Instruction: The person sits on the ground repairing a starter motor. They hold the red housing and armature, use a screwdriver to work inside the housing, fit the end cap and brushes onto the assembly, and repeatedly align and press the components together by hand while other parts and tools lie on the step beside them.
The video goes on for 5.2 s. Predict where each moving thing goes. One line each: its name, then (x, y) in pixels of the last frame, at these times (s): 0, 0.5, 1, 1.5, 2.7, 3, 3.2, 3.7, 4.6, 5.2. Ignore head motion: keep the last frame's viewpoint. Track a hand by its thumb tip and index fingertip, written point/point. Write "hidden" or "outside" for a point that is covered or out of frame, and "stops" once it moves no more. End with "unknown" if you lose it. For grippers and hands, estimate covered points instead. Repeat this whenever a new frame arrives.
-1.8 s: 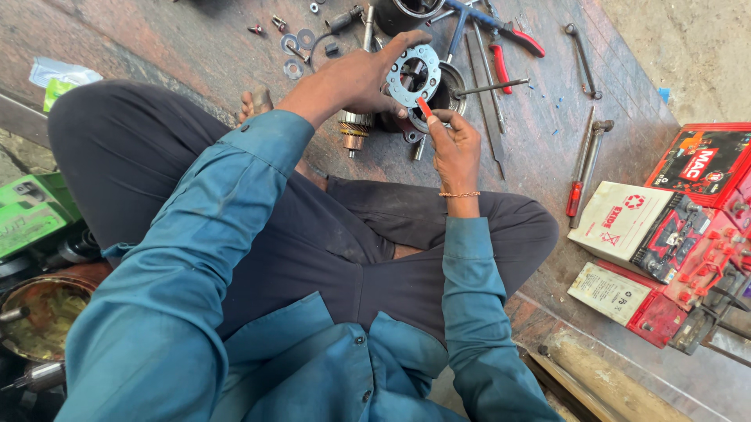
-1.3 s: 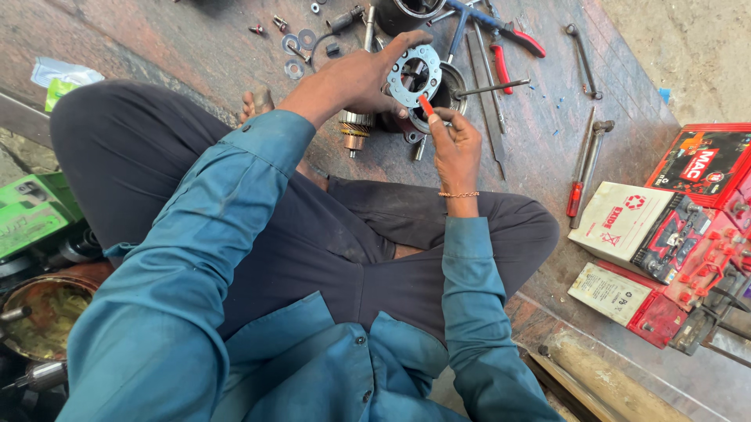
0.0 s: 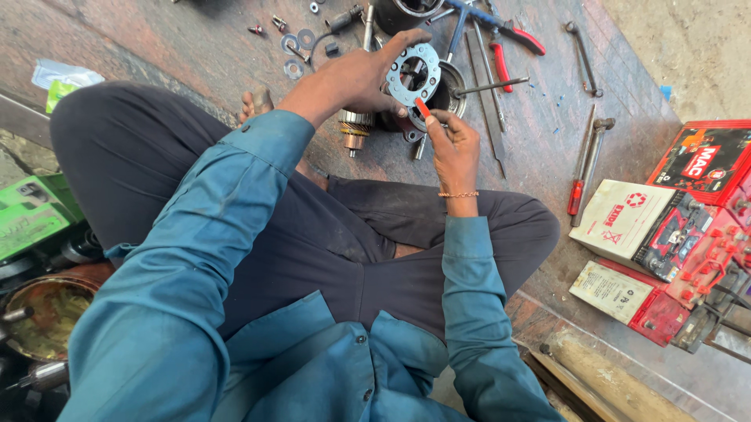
left hand: (398, 113)/(420, 34) (398, 113)/(420, 32) (398, 114)/(420, 33) (398, 115)/(421, 32) (395, 113)/(416, 26) (392, 112)/(413, 29) (391, 110)/(411, 28) (391, 107)/(410, 26) (393, 109)/(409, 21) (396, 114)/(415, 30)
right hand: (430, 118)/(426, 116) (430, 117)/(425, 115) (429, 118)/(426, 114) (427, 120)/(427, 115) (422, 114)/(425, 110) (418, 113)/(422, 107) (418, 111)/(421, 106) (417, 108)/(419, 103) (420, 106)/(424, 98) (426, 115)/(428, 109)

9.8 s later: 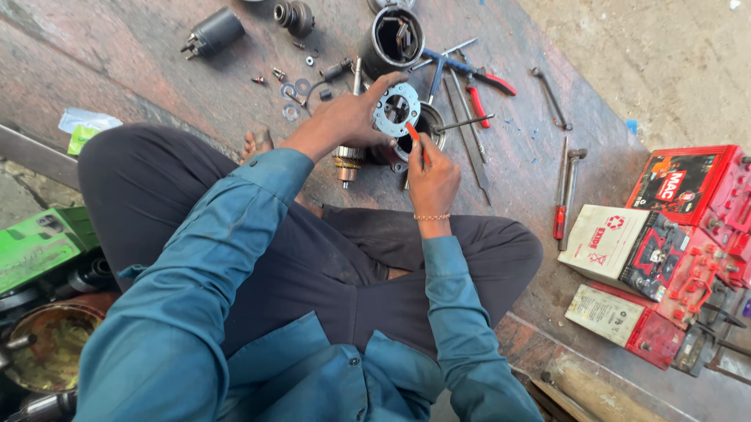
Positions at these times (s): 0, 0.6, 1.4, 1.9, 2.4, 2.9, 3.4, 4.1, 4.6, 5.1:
short red hacksaw blade: (414, 135) (414, 140) (411, 139) (409, 140) (410, 124) (395, 104) (400, 109) hidden hidden hidden
left hand: (391, 146)/(401, 74) (391, 147)/(400, 75) (391, 147)/(401, 74) (387, 146)/(400, 75) (389, 153)/(401, 76) (390, 149)/(401, 75) (398, 142)/(404, 72) (385, 136)/(394, 59) (384, 131)/(389, 58) (389, 134)/(397, 60)
right hand: (416, 145)/(421, 135) (416, 147)/(421, 139) (413, 147)/(418, 139) (412, 144)/(416, 136) (410, 130)/(416, 128) (402, 112)/(403, 101) (407, 114)/(406, 124) (404, 202)/(405, 193) (397, 224)/(395, 210) (390, 224)/(396, 214)

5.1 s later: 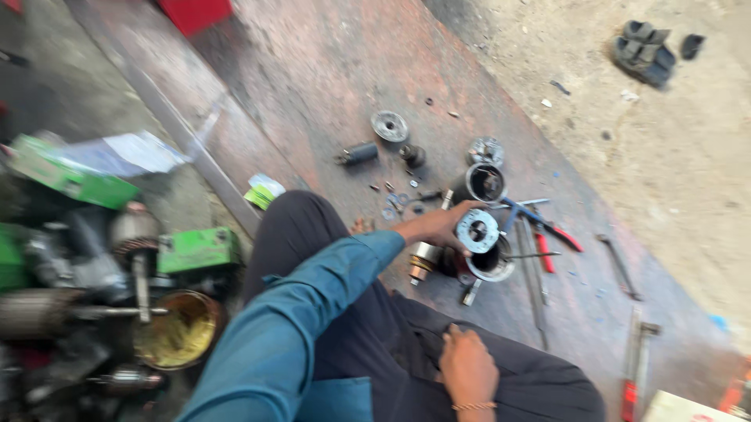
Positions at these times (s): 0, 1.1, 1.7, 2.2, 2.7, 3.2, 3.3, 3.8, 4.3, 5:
round silver brush holder plate: (476, 231) (479, 231) (481, 231) (494, 260) (495, 282) (488, 284) (490, 281) (483, 221) (501, 231) (490, 203)
short red hacksaw blade: hidden (469, 309) (490, 266) (515, 289) (506, 291) (513, 276) (513, 275) (524, 293) (519, 289) (510, 270)
left hand: (465, 257)/(485, 203) (463, 260)/(481, 203) (463, 259)/(488, 208) (465, 276)/(516, 243) (469, 314)/(523, 270) (464, 313)/(486, 272) (464, 311)/(482, 273) (466, 249)/(477, 200) (466, 255)/(497, 223) (459, 206)/(464, 185)
right hand: (448, 340)/(455, 332) (469, 316)/(469, 300) (490, 278)/(485, 271) (526, 281)/(499, 283) (520, 280)/(498, 268) (509, 282)/(493, 272) (508, 284)/(489, 274) (533, 290)/(510, 298) (524, 288)/(503, 299) (499, 272)/(480, 267)

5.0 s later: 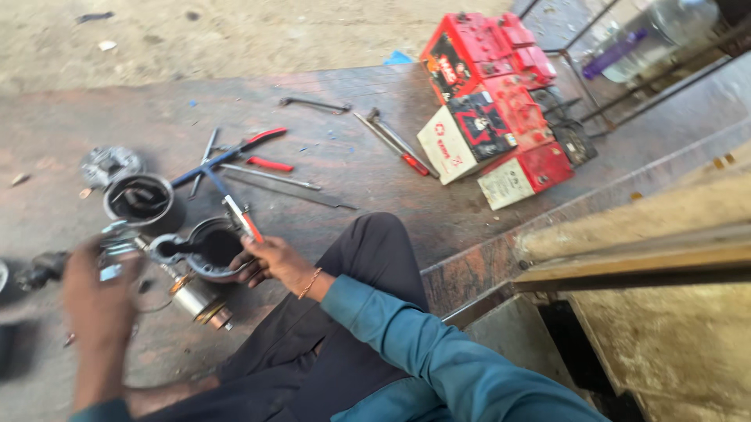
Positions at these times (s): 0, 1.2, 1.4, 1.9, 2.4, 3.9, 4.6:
round silver brush holder plate: (115, 256) (53, 406) (51, 400) (45, 399) (38, 397) stops
short red hacksaw blade: (251, 226) (254, 228) (257, 225) (264, 219) (288, 219) stops
red and silver starter housing: (215, 249) (215, 249) (215, 249) (215, 249) (221, 256) (222, 258) (230, 252)
left hand: (137, 258)/(112, 238) (74, 367)/(49, 397) (70, 365)/(49, 385) (115, 329)/(85, 320) (227, 290)/(143, 249) (205, 274)/(169, 234) (189, 266)/(179, 252)
right hand: (250, 237)/(241, 249) (263, 236)/(274, 262) (272, 225)/(278, 251) (263, 235)/(261, 236) (281, 220)/(278, 225) (245, 313)/(258, 232) (274, 255)/(280, 207)

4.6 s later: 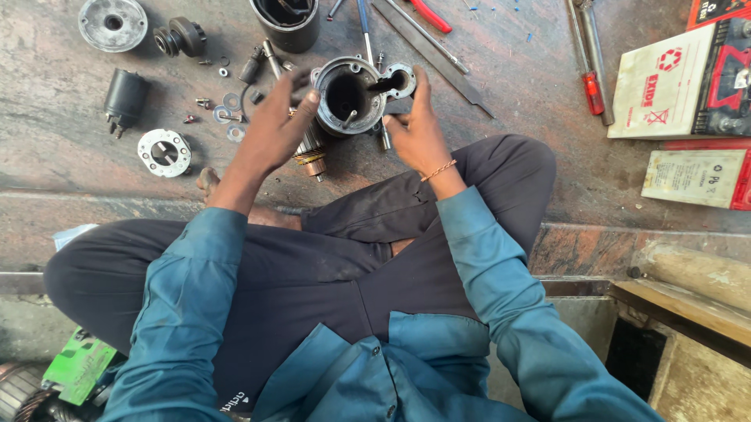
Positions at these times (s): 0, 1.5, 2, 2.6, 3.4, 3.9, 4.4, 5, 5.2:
short red hacksaw blade: (422, 86) (422, 86) (422, 86) (422, 86) (422, 86) (422, 86) (416, 82) (417, 55) (414, 37)
red and silver starter housing: (352, 96) (325, 105) (325, 109) (325, 113) (328, 108) (343, 120) stops
black cylindrical field coil casing: (285, 18) (285, 18) (285, 18) (285, 18) (285, 18) (285, 18) outside (287, 37) (291, 70)
left hand: (312, 92)/(305, 71) (254, 134)/(256, 92) (321, 161)/(282, 80) (315, 158)/(285, 60) (316, 152)/(288, 50) (296, 134)/(291, 65) (275, 42)/(274, 25) (287, 78)/(290, 58) (287, 106)/(288, 85)
right hand: (389, 120)/(420, 67) (385, 92)/(395, 80) (392, 87)/(392, 85) (388, 98)/(387, 101) (466, 25)/(469, 18) (421, 110)/(428, 95) (418, 96)/(422, 89) (403, 56)/(405, 68) (401, 53)/(391, 51)

